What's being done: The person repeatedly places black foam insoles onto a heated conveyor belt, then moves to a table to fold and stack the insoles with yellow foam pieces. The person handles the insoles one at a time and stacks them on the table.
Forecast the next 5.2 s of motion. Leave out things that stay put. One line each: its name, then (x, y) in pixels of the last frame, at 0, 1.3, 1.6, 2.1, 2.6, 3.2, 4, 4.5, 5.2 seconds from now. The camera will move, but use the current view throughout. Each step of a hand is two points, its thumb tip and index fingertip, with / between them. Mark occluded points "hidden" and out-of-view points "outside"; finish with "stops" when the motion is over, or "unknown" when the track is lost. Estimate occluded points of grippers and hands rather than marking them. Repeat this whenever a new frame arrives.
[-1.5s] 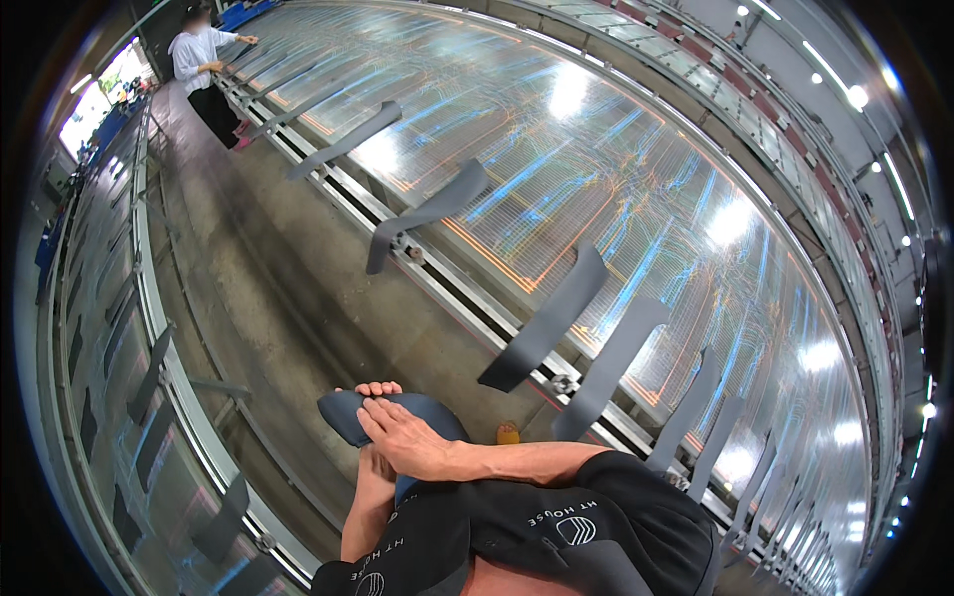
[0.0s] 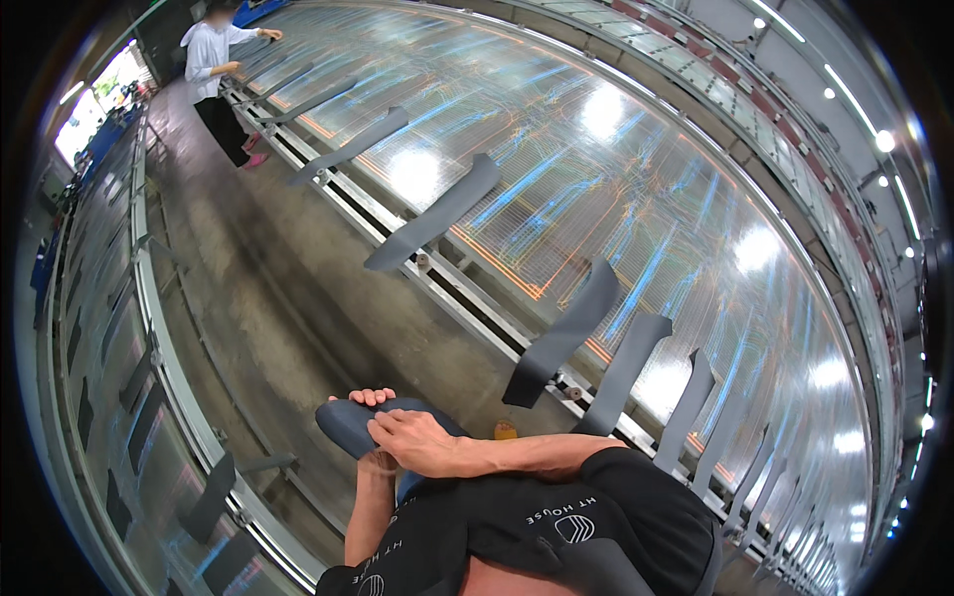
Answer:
bundle of dark foam strips: (358, 425) (261, 303) (236, 283) (238, 260) (223, 237) (197, 209) (196, 188) (182, 174) (184, 167)
dark gray foam strip: hidden hidden hidden (284, 219) (370, 177) (375, 165) stops
dark gray foam strip: hidden hidden hidden hidden hidden (185, 226) (316, 130) stops
left hand: (333, 398)/(358, 403) (250, 295)/(266, 288) (230, 271)/(241, 267) (226, 243)/(234, 240) (210, 228)/(219, 220) (190, 206)/(194, 201) (190, 180)/(193, 175) (182, 176)/(187, 167) (179, 162)/(180, 158)
right hand: (386, 448)/(372, 428) (281, 312)/(275, 274) (248, 298)/(245, 288) (310, 181)/(304, 183) (357, 162)/(368, 149) (198, 222)/(196, 216) (325, 110)/(326, 115) (182, 178)/(184, 164) (247, 101)/(245, 103)

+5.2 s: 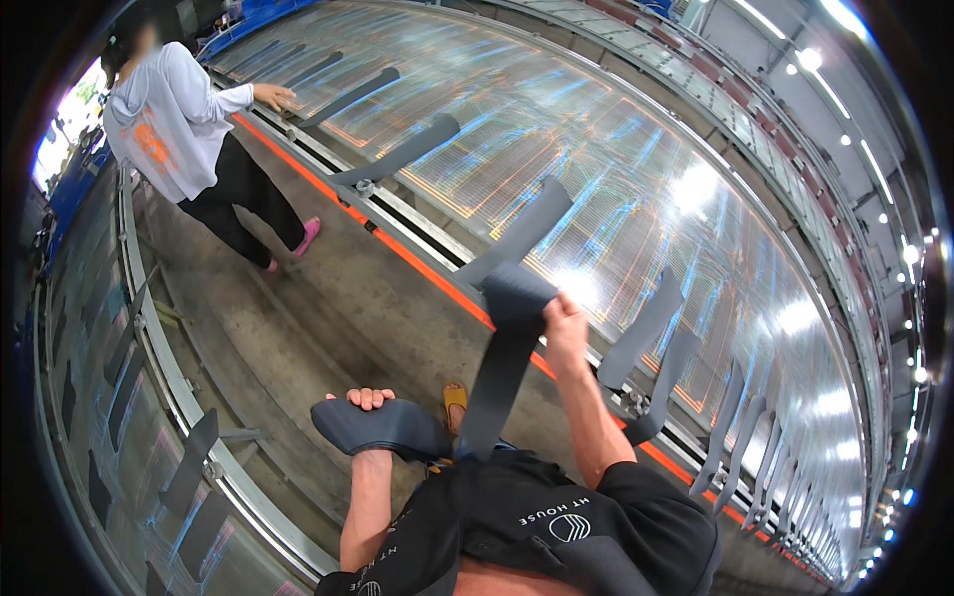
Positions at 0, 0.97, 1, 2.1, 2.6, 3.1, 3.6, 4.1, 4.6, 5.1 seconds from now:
bundle of dark foam strips: (377, 426) (281, 314) (277, 309) (285, 244) (278, 238) (236, 216) (211, 198) (216, 186) (210, 162) (196, 153)
dark gray foam strip: (504, 358) (564, 285) (564, 285) (564, 285) (564, 285) (564, 285) (564, 285) (564, 285) hidden hidden
dark gray foam strip: hidden hidden hidden (268, 218) (410, 187) (437, 188) stops
dark gray foam strip: hidden hidden hidden hidden hidden hidden (192, 201) (341, 132) (337, 125) (337, 125)
left hand: (329, 394)/(354, 404) (272, 299)/(288, 297) (268, 295)/(284, 294) (280, 220)/(292, 219) (265, 217)/(274, 214) (240, 210)/(247, 206) (212, 191)/(218, 189) (207, 175)/(212, 173) (205, 163)/(214, 157) (197, 149)/(200, 145)
right hand: (543, 298)/(537, 301) (298, 331)/(301, 319) (295, 327)/(298, 317) (295, 218)/(305, 210) (437, 165)/(435, 173) (240, 226)/(241, 203) (217, 191)/(212, 181) (361, 111)/(367, 115) (209, 166)/(209, 152) (193, 144)/(195, 142)

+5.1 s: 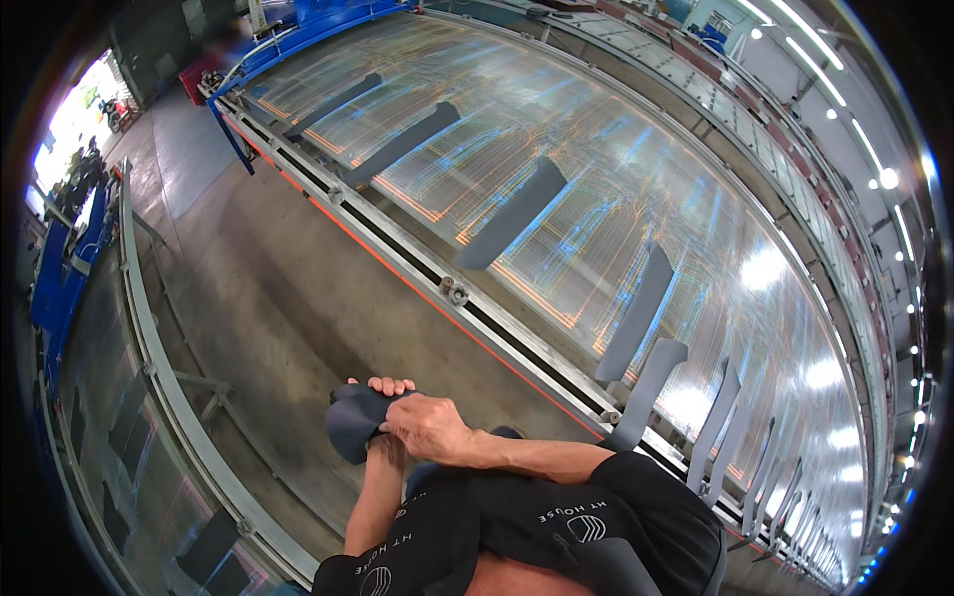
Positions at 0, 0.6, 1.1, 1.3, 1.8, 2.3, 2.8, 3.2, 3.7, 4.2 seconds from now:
bundle of dark foam strips: (370, 402) (341, 353) (305, 303) (279, 297) (256, 274) (241, 235) (233, 207) (216, 181) (209, 189) (191, 190)
dark gray foam strip: (353, 425) (523, 302) (538, 278) (538, 278) (538, 278) (538, 278) (538, 278) (538, 278) (538, 278) hidden
dark gray foam strip: hidden hidden hidden hidden (321, 229) (415, 180) (415, 180) (415, 180) (415, 180) hidden
dark gray foam strip: hidden hidden hidden hidden hidden hidden hidden (195, 172) (338, 142) hidden
left hand: (355, 379)/(377, 390) (303, 322)/(323, 328) (284, 289)/(303, 287) (272, 282)/(286, 282) (242, 253)/(250, 254) (228, 221)/(238, 217) (228, 203)/(236, 197) (214, 174)/(218, 171) (197, 182)/(202, 175) (171, 193)/(177, 184)
right hand: (394, 427)/(397, 421) (550, 263)/(562, 258) (311, 324)/(301, 294) (294, 313)/(286, 298) (346, 198)/(338, 198) (353, 176)/(361, 163) (235, 214)/(233, 206) (219, 165)/(218, 161) (353, 120)/(363, 118) (194, 59)/(194, 56)

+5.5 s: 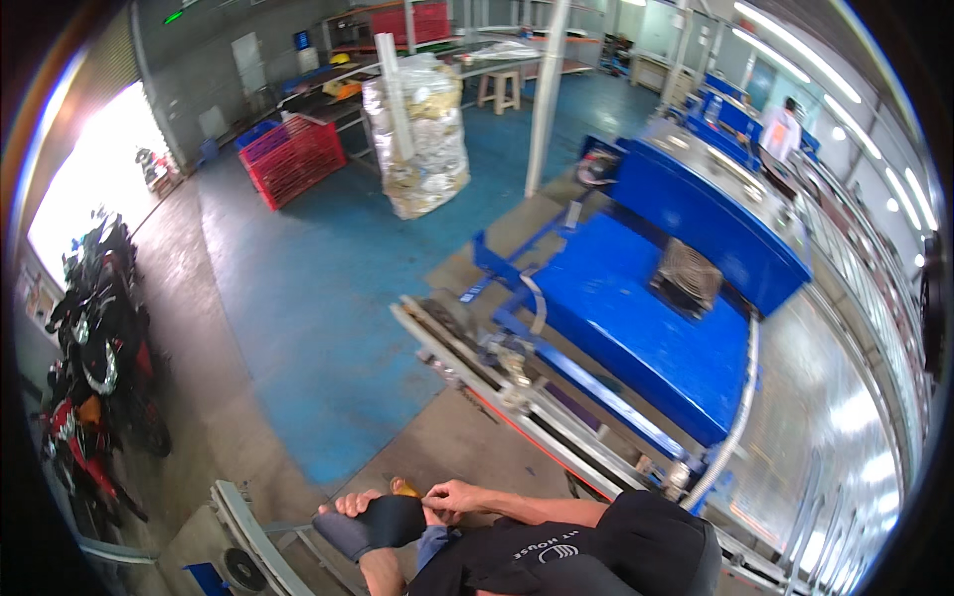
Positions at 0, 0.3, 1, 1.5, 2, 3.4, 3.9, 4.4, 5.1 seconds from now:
bundle of dark foam strips: (376, 524) (299, 433) (266, 258) (288, 178) (310, 137) (337, 123) stops
black foam strip: hidden hidden hidden hidden hidden (329, 118) (322, 109) (329, 95) (335, 120)
left hand: (315, 503)/(338, 515) (264, 405)/(276, 409) (233, 239)/(241, 233) (265, 174)/(271, 168) (276, 164)/(283, 161) (315, 138)/(315, 140) (307, 126)/(302, 125) (315, 113)/(316, 113) (308, 133)/(305, 139)
right hand: (420, 500)/(423, 505) (350, 427)/(345, 443) (312, 270)/(304, 275) (322, 183)/(324, 187) (332, 118)/(334, 117) (358, 112)/(361, 108) (344, 106)/(341, 105) (348, 82)/(347, 82) (345, 111)/(344, 107)

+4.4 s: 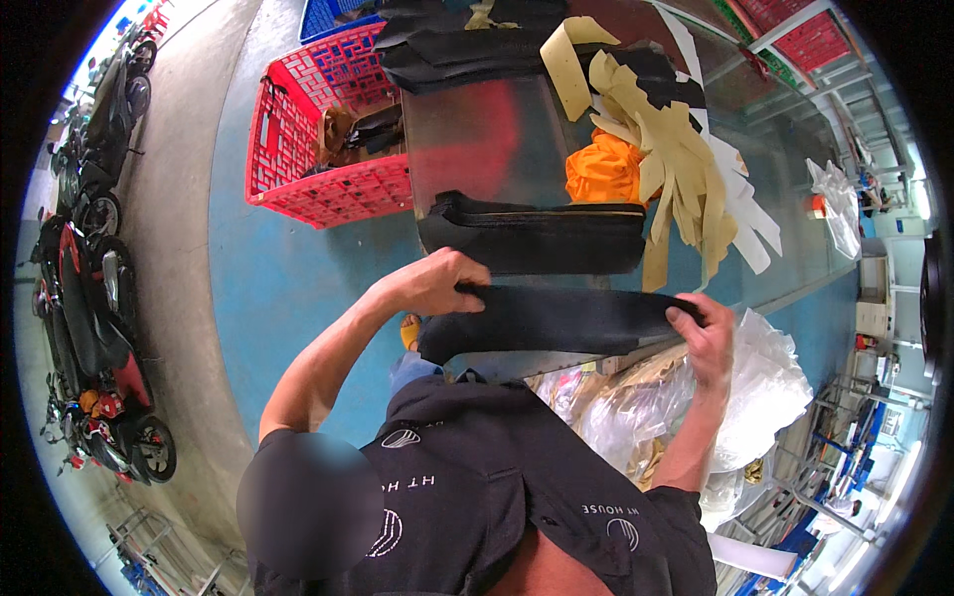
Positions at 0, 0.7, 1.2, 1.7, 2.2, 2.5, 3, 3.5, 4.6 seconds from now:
black foam strip: (566, 313) (523, 325) hidden hidden hidden hidden hidden hidden hidden
left hand: (472, 308)/(479, 293) (430, 274)/(417, 268) (444, 271)/(441, 266) (446, 283)/(442, 279) (450, 281)/(443, 282) (453, 280)/(447, 275) (452, 279)/(446, 276) (450, 281)/(447, 273) (453, 275)/(440, 259)
right hand: (665, 316)/(665, 306) (574, 296)/(584, 268) (502, 307)/(496, 275) (541, 274)/(544, 236) (464, 270)/(462, 237) (464, 273)/(461, 239) (458, 270)/(462, 244) (450, 250)/(453, 238) (448, 242)/(454, 231)

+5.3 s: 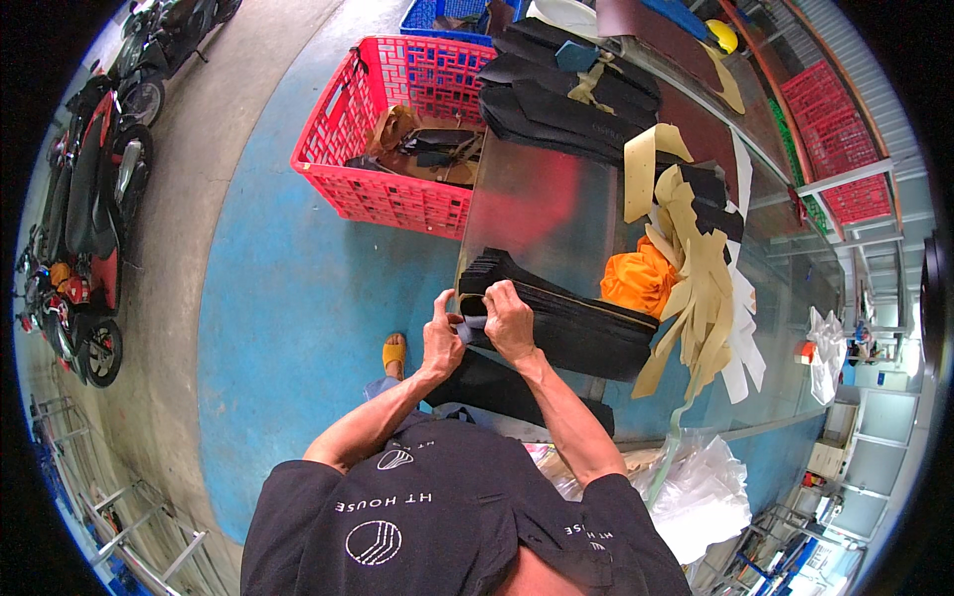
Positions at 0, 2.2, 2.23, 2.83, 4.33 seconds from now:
stack of black foam strips: (555, 337) (560, 387) (564, 389) (525, 397) (554, 389)
left hand: (462, 325)/(451, 293) (444, 385)/(459, 382) (441, 381)/(455, 378) (423, 376)/(441, 370) (504, 373)/(512, 353)
right hand: (485, 298)/(490, 296) (622, 389)/(620, 384) (623, 400)/(622, 392) (589, 408)/(594, 399) (596, 394)/(554, 389)

